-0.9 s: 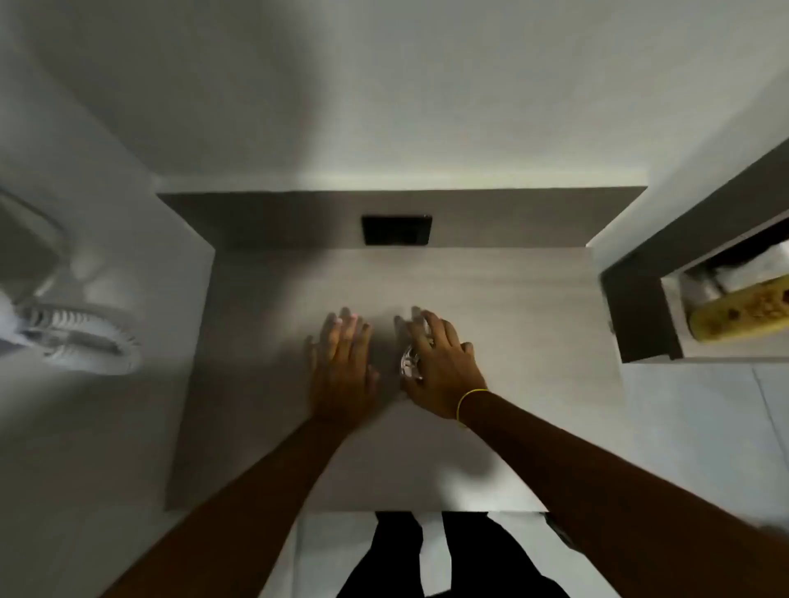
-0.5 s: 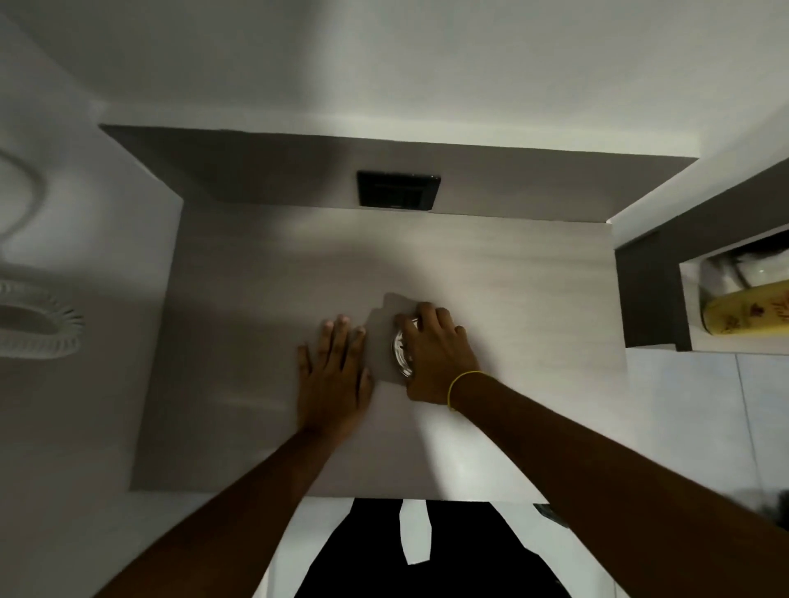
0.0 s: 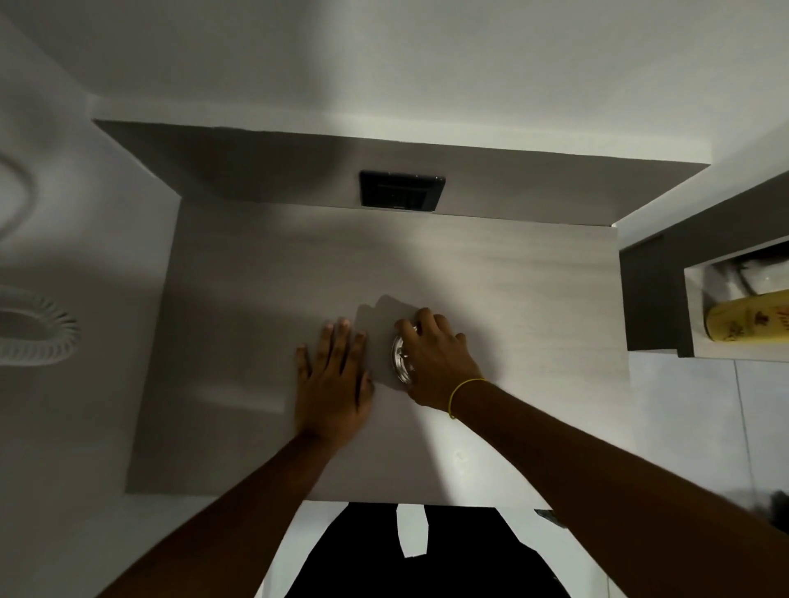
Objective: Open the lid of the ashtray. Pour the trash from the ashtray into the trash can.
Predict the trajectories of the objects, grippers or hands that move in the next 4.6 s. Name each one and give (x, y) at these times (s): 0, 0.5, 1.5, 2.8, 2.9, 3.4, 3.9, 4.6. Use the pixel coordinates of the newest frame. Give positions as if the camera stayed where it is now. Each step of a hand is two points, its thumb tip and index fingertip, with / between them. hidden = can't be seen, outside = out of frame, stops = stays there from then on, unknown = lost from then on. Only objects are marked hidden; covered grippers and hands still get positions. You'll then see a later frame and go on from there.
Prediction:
metal ashtray lid with center hole: (413, 355) (413, 355) (479, 349) (496, 355) stops
round metal ashtray bowl: hidden hidden (421, 358) (507, 371) (563, 395) (685, 548) (628, 508) (580, 473)
left hand: (364, 374)/(355, 334) (363, 373)/(355, 333) (363, 372)/(354, 333) (477, 506)/(492, 456) (526, 520)/(550, 476) (583, 508)/(634, 491) (580, 507)/(638, 494) (580, 507)/(630, 494)
right hand: (409, 392)/(403, 327) (407, 392)/(402, 325) (466, 379)/(481, 317) (535, 382)/(528, 350) (583, 415)/(588, 382) (691, 578)/(717, 565) (598, 497)/(607, 455) (575, 484)/(569, 455)

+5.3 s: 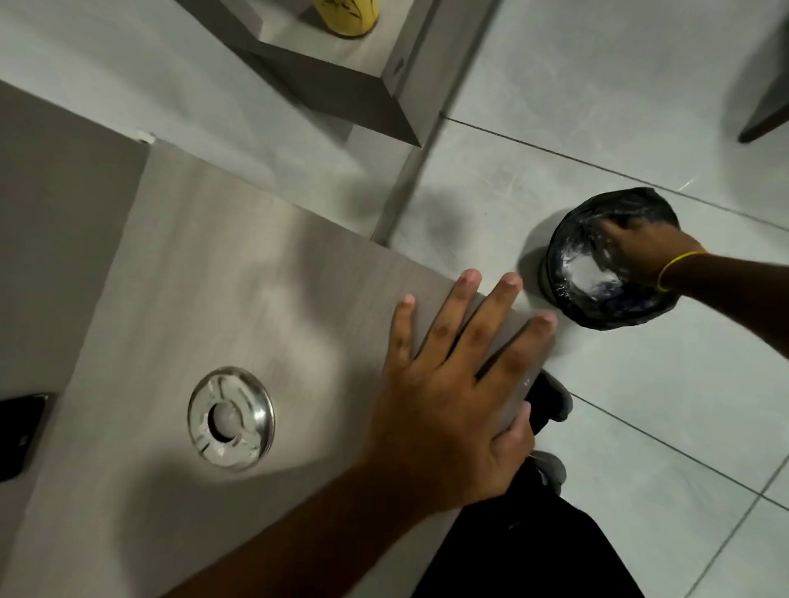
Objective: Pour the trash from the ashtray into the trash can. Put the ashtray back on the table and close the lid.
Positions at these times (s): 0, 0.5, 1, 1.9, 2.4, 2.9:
metal ashtray lid with center hole: (231, 418) (231, 418) (231, 418) (231, 418) (223, 430) (202, 451)
round metal ashtray bowl: (608, 250) (682, 258) (170, 479) (167, 546) stops
left hand: (514, 408)/(534, 312) (526, 411)/(531, 310) (440, 559)/(381, 471) outside stops
right hand: (613, 257)/(603, 218) (752, 245)/(752, 206) (222, 438)/(210, 402) (189, 496)/(191, 493) (226, 512)/(162, 440) (178, 557)/(153, 453)

